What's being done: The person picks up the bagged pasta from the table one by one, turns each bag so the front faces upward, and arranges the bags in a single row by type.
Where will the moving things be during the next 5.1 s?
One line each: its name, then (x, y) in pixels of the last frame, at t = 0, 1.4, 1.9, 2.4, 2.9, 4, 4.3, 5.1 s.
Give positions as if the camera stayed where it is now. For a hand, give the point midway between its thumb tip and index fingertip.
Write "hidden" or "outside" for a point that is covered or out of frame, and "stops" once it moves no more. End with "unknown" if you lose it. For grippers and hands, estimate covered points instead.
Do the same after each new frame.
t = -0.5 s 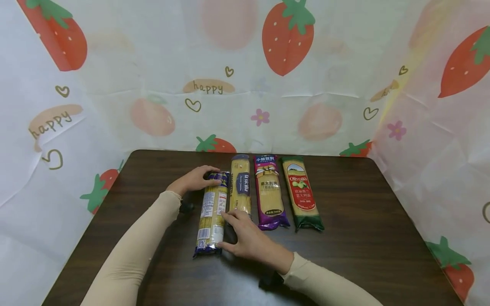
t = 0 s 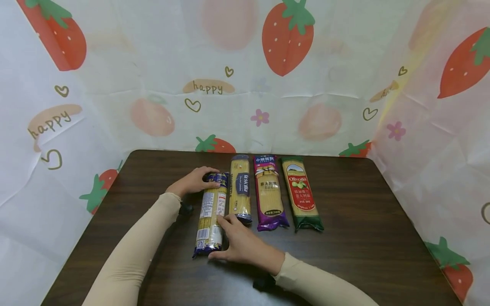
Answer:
yellow spaghetti bag with dark blue ends: (212, 213) (211, 213) (219, 203) (224, 199) (228, 197) (231, 195) (230, 195) (226, 196)
left hand: (219, 176) (216, 174) (217, 167) (217, 163) stops
right hand: (211, 229) (210, 228) (219, 218) (228, 214) (233, 211) (234, 205) stops

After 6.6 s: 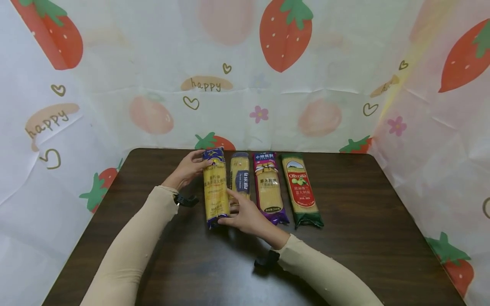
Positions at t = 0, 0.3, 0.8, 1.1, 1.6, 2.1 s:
left hand: (208, 155) (207, 154) (206, 157) (207, 159) (207, 162) (206, 165)

